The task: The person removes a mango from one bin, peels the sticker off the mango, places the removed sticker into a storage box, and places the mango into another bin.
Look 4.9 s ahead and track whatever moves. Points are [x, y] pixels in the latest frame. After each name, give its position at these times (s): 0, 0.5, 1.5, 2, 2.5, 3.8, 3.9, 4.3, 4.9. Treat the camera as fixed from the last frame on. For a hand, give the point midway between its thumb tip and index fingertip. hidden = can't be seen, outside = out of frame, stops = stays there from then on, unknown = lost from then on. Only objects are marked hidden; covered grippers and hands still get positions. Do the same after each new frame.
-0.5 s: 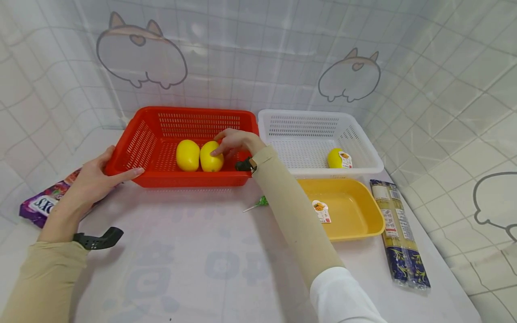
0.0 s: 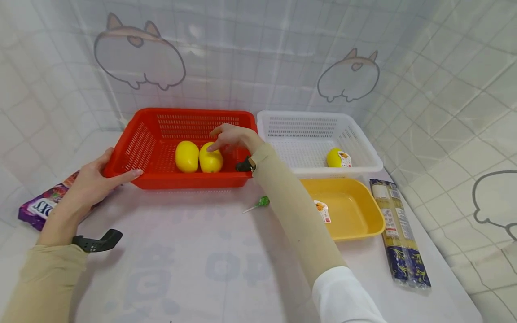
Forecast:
right hand: [200, 142] [203, 136] [216, 131] [226, 134] [247, 139] [286, 145] [289, 146] [300, 145] [312, 143]

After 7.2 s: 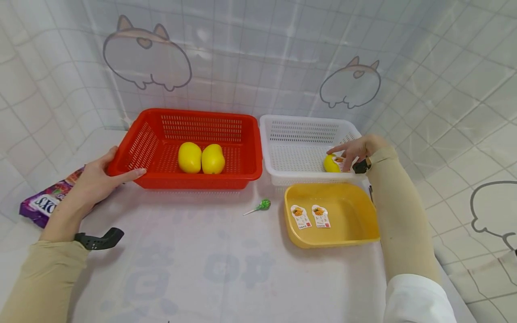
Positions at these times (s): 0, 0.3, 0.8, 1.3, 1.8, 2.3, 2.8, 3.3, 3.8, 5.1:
yellow mango: [334, 164] [333, 165] [332, 165] [332, 164] [332, 162] [333, 159] [335, 157] [335, 156] [338, 152] [332, 154]
white fruit sticker: [339, 162] [337, 162] [335, 162] [335, 162] [334, 158] [333, 154] [335, 152] stops
right hand: [328, 161] [327, 162] [326, 162] [326, 162] [324, 161] [323, 155] [325, 153] [326, 152] [328, 148] [323, 147]

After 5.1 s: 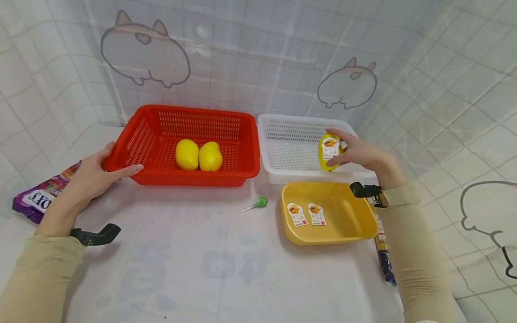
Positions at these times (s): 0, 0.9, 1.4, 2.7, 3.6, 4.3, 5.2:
yellow mango: [329, 153] [316, 160] [303, 168] [272, 199] [253, 224] [247, 237] [248, 237]
white fruit sticker: [330, 148] [318, 158] [305, 167] [274, 198] [255, 222] [248, 235] [251, 235]
left hand: [112, 152] [113, 152] [113, 152] [113, 152] [113, 152] [114, 149] [165, 157]
right hand: [320, 146] [307, 155] [293, 164] [261, 196] [241, 221] [235, 234] [237, 233]

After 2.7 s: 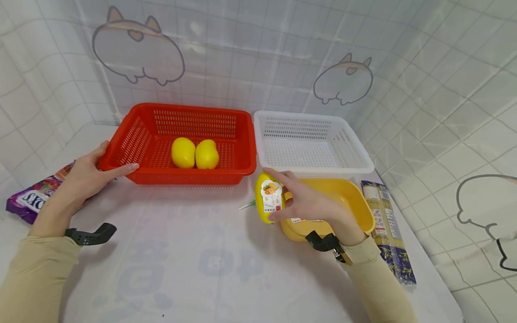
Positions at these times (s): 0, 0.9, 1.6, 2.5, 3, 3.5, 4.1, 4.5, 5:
yellow mango: [269, 196] [250, 222] [244, 235] stops
white fruit sticker: [271, 196] [253, 220] [246, 233] stops
left hand: [107, 152] [107, 151] [109, 148] [161, 156] [218, 218] [234, 235] stops
right hand: [258, 194] [239, 219] [232, 232] [235, 231] [237, 231] [236, 231] [238, 226] [241, 226] [242, 222]

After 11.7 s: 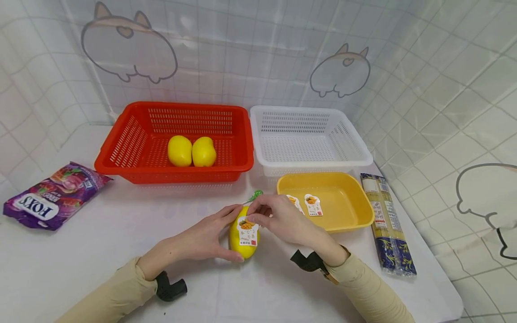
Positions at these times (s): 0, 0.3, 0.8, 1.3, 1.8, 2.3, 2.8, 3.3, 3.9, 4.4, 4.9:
white fruit sticker: [248, 231] [258, 216] [270, 206] [279, 199] [297, 197] [311, 194] [318, 195] [325, 199] [330, 202] stops
right hand: [240, 221] [251, 202] [264, 197] [276, 190] [294, 188] [307, 187] [312, 189] [318, 193] [324, 197] [324, 199] [324, 201]

